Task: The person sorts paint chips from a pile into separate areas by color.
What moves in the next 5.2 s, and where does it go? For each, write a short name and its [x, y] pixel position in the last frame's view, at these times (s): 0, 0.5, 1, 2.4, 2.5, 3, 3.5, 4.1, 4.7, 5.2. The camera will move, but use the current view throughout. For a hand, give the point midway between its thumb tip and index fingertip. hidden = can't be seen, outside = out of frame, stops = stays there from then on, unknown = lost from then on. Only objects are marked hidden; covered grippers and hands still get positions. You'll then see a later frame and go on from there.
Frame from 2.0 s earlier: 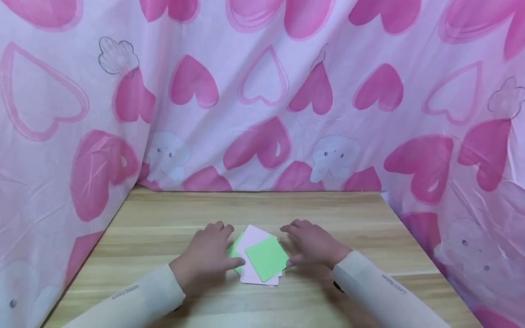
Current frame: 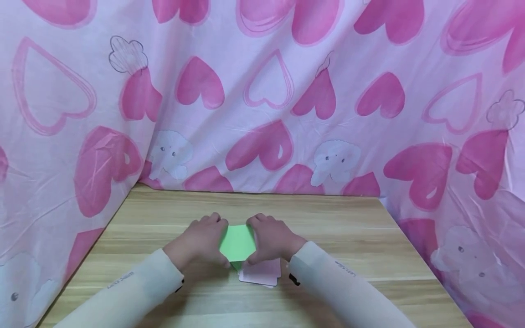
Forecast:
green paint chip: [238, 243] [202, 247] [188, 257] [197, 250] stops
pink paint chip: [260, 270] [260, 270] [260, 270] [260, 270] [260, 270] [263, 253] [264, 252] [267, 247] [292, 241] [314, 248]
left hand: [228, 249] [192, 252] [179, 260] [227, 249] [233, 251] [252, 260] [252, 261] [255, 256] [277, 248] [302, 256]
right hand: [247, 246] [212, 254] [198, 264] [267, 238] [271, 241] [272, 260] [273, 265] [275, 257] [297, 250] [320, 255]

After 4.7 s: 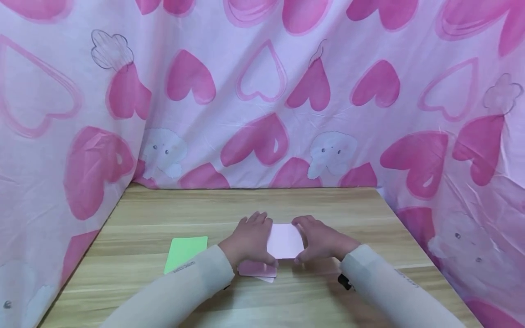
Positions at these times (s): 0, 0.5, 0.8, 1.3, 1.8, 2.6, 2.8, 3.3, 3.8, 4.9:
pink paint chip: [284, 241] [309, 246] [317, 253] [319, 258] stops
pink paint chip: [258, 269] [258, 269] [258, 269] [258, 269] [258, 269] [258, 269] [258, 269] [261, 256] [262, 253] [305, 240]
left hand: [274, 244] [300, 250] [308, 258] [308, 265] [308, 265] [267, 242] [258, 248] [249, 259] [252, 254] [296, 242]
right hand: [294, 245] [318, 249] [326, 257] [326, 263] [325, 261] [289, 251] [280, 252] [271, 261] [271, 257] [317, 244]

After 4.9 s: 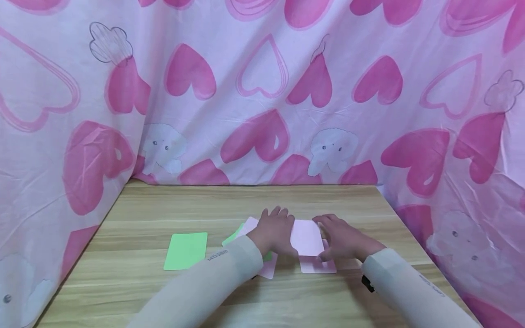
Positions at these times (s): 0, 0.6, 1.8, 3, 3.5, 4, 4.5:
pink paint chip: [306, 238] [318, 250] [312, 252] stops
pink paint chip: [250, 225] [250, 225] [250, 225] [253, 233] [255, 233] [269, 230] [291, 236]
left hand: [296, 239] [308, 254] [293, 244] [245, 233] [247, 233] [260, 232] [283, 236]
right hand: [317, 241] [327, 255] [320, 250] [265, 247] [266, 242] [279, 238] [303, 240]

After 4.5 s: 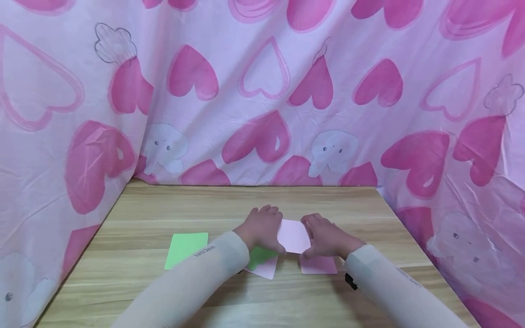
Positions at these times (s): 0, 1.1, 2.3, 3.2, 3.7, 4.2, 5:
pink paint chip: [293, 236] [319, 253] [314, 251] stops
green paint chip: [257, 258] [257, 258] [257, 258] [250, 243] [251, 243] [250, 240] [225, 236]
left hand: [283, 237] [310, 262] [254, 232] [240, 243] [243, 244] [239, 240] [214, 237]
right hand: [303, 241] [327, 262] [302, 244] [261, 253] [259, 256] [259, 249] [234, 243]

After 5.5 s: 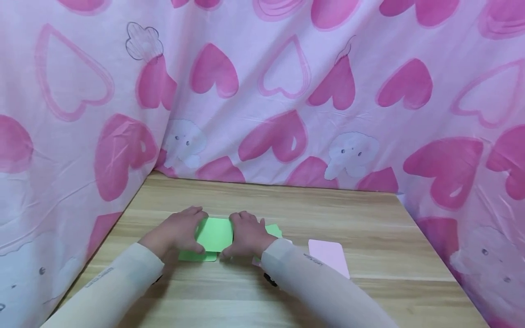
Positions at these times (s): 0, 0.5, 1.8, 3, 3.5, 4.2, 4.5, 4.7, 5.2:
green paint chip: [215, 234] [199, 238] [206, 239] [206, 239] [206, 239] [206, 239] hidden hidden hidden
green paint chip: [274, 231] [274, 231] [274, 231] [270, 237] [259, 232] [232, 236] [219, 237] [213, 237] [211, 234]
left hand: [205, 235] [190, 242] [213, 235] [257, 245] [244, 240] [206, 240] [194, 242] [188, 244] [188, 245]
right hand: [225, 240] [210, 245] [264, 226] [276, 243] [265, 239] [228, 242] [216, 245] [211, 245] [209, 246]

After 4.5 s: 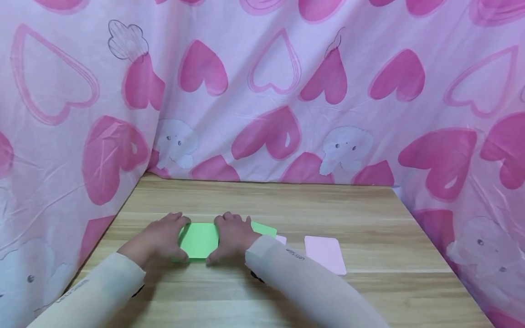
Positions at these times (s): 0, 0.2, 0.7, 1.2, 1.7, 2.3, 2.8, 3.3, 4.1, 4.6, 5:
green paint chip: [264, 231] [264, 231] [264, 231] [264, 231] [264, 231] [259, 235] [256, 234] [234, 229] [192, 240] [192, 240] [199, 241]
left hand: [188, 243] [182, 245] [182, 246] [197, 242] [234, 234] [248, 238] [246, 237] [223, 232] [183, 244] [182, 245] [197, 241]
right hand: [210, 245] [205, 246] [204, 247] [238, 228] [265, 235] [268, 245] [266, 240] [244, 237] [204, 245] [204, 247] [239, 234]

